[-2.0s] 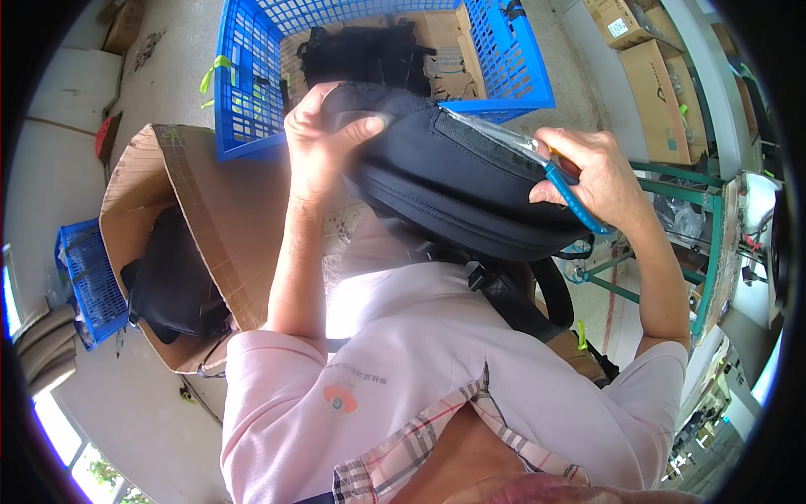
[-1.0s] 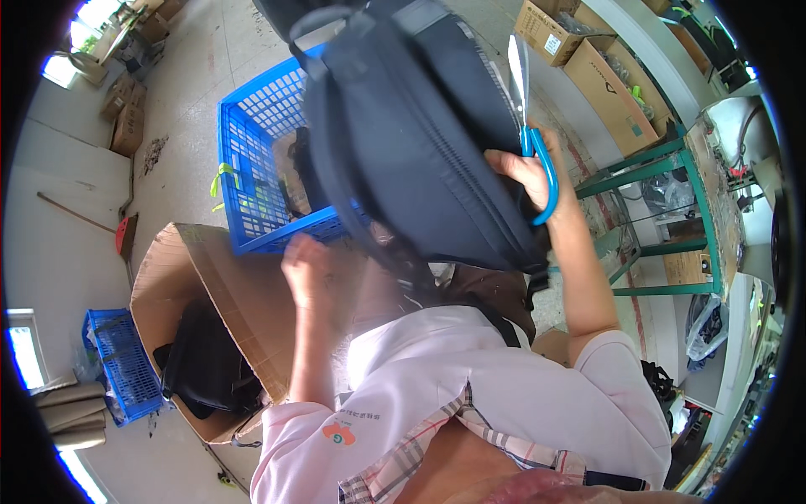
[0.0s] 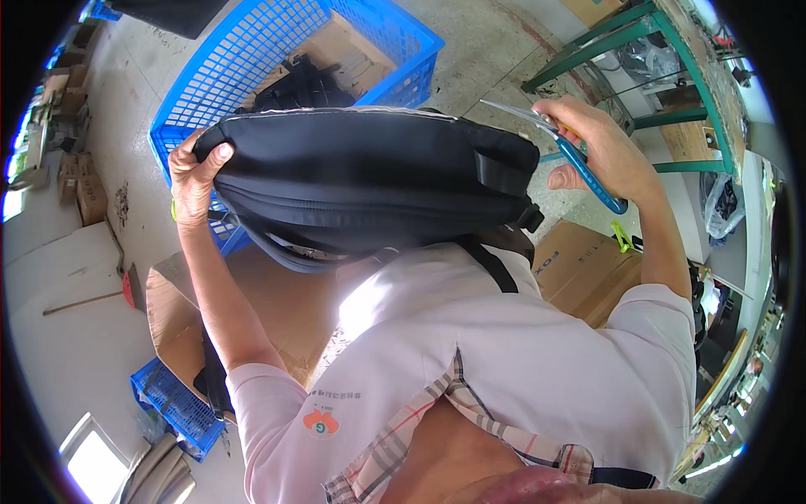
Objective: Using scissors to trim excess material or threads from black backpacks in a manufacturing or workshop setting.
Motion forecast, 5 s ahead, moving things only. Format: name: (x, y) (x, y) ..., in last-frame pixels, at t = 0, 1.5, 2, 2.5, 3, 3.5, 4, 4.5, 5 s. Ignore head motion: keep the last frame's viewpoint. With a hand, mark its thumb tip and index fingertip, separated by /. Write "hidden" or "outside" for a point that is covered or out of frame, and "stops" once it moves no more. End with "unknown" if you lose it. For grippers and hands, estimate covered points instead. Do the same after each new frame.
scissors with blue and yellow handles: (557, 136) (459, 107) (537, 7) (451, 87) (464, 85) (487, 76) (477, 121) (469, 139) (492, 153)
black backpack: (371, 179) (352, 181) (261, 190) (205, 421) (217, 350) (213, 374) stops
black backpack: (300, 88) (300, 88) (300, 88) (300, 88) (300, 88) (300, 88) (300, 88) (268, 120) (298, 119)
left hand: (233, 148)/(222, 131) (231, 170)/(223, 157) (143, 281)/(134, 266) (154, 454)/(150, 451) (169, 354)/(161, 347) (154, 294)/(151, 286) (118, 371)/(106, 372) (294, 154)/(294, 145) (317, 163)/(319, 163)
right hand: (543, 192)/(539, 114) (470, 158)/(456, 98) (505, 22)/outside (441, 105)/(425, 83) (462, 102)/(452, 83) (486, 97)/(479, 81) (472, 139)/(471, 113) (463, 150)/(469, 127) (482, 159)/(491, 131)

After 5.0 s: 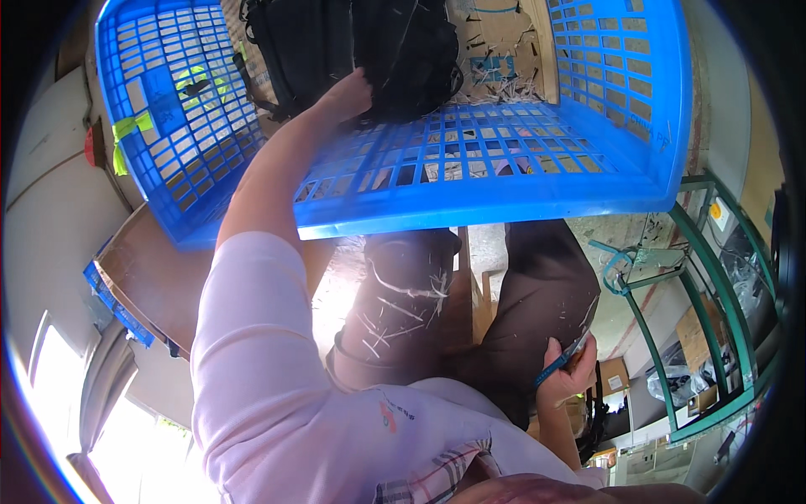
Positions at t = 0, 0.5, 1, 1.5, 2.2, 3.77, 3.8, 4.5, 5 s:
scissors with blue and yellow handles: (567, 357) (567, 310) outside outside (543, 454) (512, 483) (513, 481) outside outside
black backpack: (353, 53) (275, 77) (236, 105) (366, 239) (410, 259) (424, 256) (424, 254) (462, 284) (474, 289)
left hand: (353, 102)/(356, 100) (94, 256)/(77, 239) unknown
right hand: (555, 341)/(589, 331) (554, 311)/(585, 301) unknown

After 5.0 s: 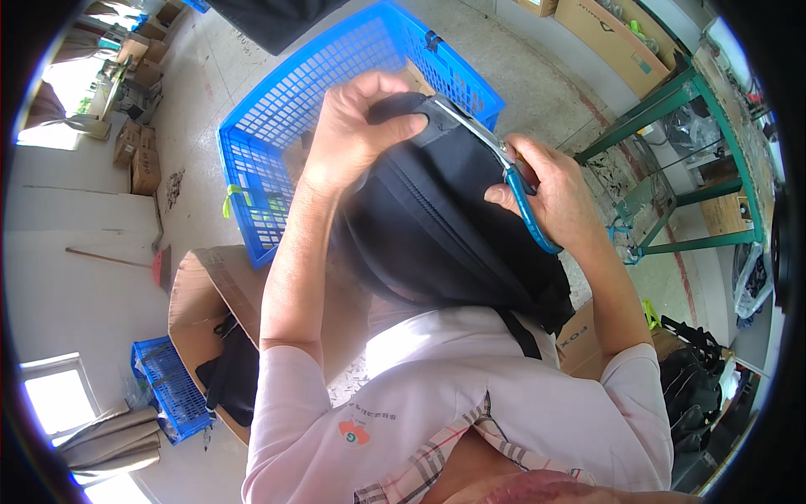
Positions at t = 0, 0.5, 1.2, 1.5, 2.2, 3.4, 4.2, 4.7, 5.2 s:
scissors with blue and yellow handles: (505, 157) (536, 154) (617, 164) (639, 145) (647, 194) (624, 198) (647, 220) (633, 165) (632, 182)
black backpack: (447, 214) (468, 214) (514, 205) (523, 195) (465, 146) (490, 237) (503, 244) (506, 227) (495, 224)
left hand: (428, 124)/(417, 101) (467, 123)/(451, 69) (562, 130)/(561, 43) (587, 95)/(588, 16) (355, 87)/(357, 36) (456, 190)/(470, 156) (482, 199)/(506, 164) (443, 159)/(463, 117) (377, 137)/(365, 103)
right hand: (488, 195)/(514, 154) (519, 189)/(546, 152) (595, 194)/(616, 156) (608, 167)/(612, 126) (615, 217)/(622, 165) (610, 241)/(629, 195) (635, 262)/(650, 211) (618, 203)/(612, 172) (614, 229)/(623, 161)

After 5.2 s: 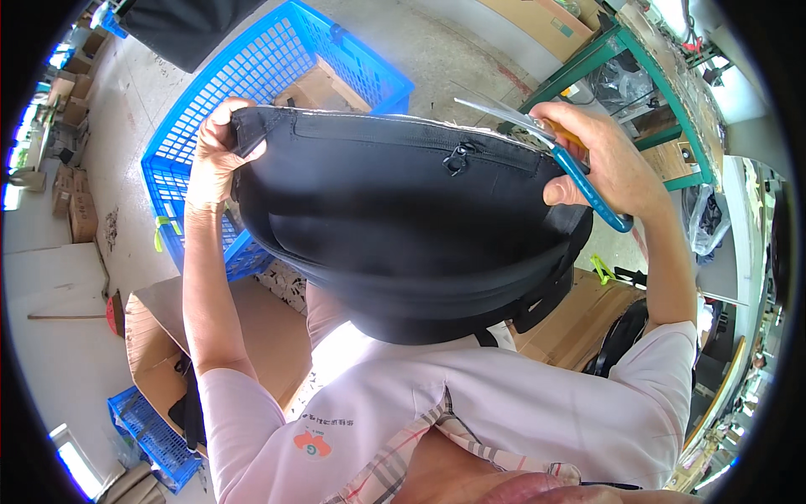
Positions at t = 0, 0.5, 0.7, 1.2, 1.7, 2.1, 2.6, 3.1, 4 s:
scissors with blue and yellow handles: (552, 144) (547, 148) (546, 149) (536, 151) (554, 123) (425, 36) (213, 115) (422, 172) (458, 186)
black backpack: (403, 214) (407, 211) (408, 211) (407, 213) (409, 197) (317, 178) (154, 424) (189, 417) (189, 417)
black backpack: (258, 159) (258, 159) (258, 159) (258, 159) (258, 159) (258, 159) (258, 159) (258, 159) (284, 152)
left hand: (269, 146)/(255, 113) (276, 148)/(262, 114) (280, 148)/(266, 114) (286, 144)/(277, 113) (276, 211)/(282, 169) (176, 208)/(182, 201) (128, 481)/(121, 466) (173, 289)/(169, 285) (251, 185)/(251, 184)
right hand: (537, 196)/(539, 123) (541, 201)/(553, 143) (537, 193)/(555, 146) (527, 186)/(534, 132) (536, 149)/(531, 115) (401, 62)/(393, 58) (210, 145)/(205, 130) (423, 181)/(416, 160) (446, 192)/(456, 168)

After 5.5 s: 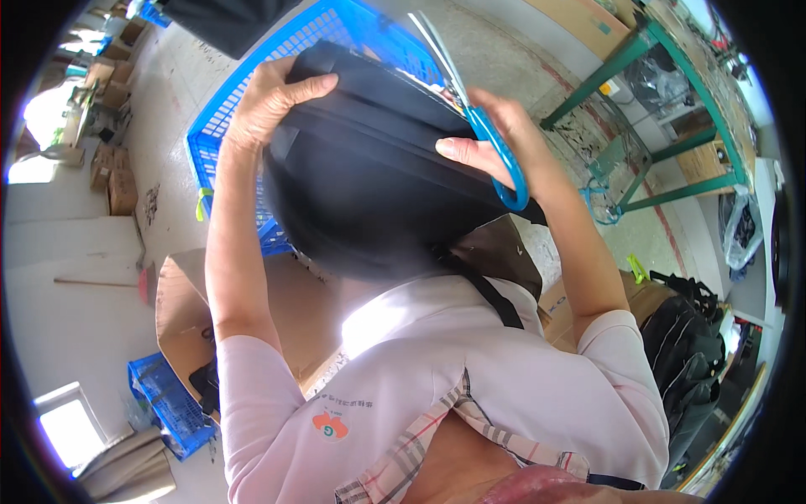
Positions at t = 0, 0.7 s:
scissors with blue and yellow handles: (471, 111) (559, 171)
black backpack: (378, 164) (404, 182)
right hand: (444, 149)/(449, 113) (535, 209)/(556, 153)

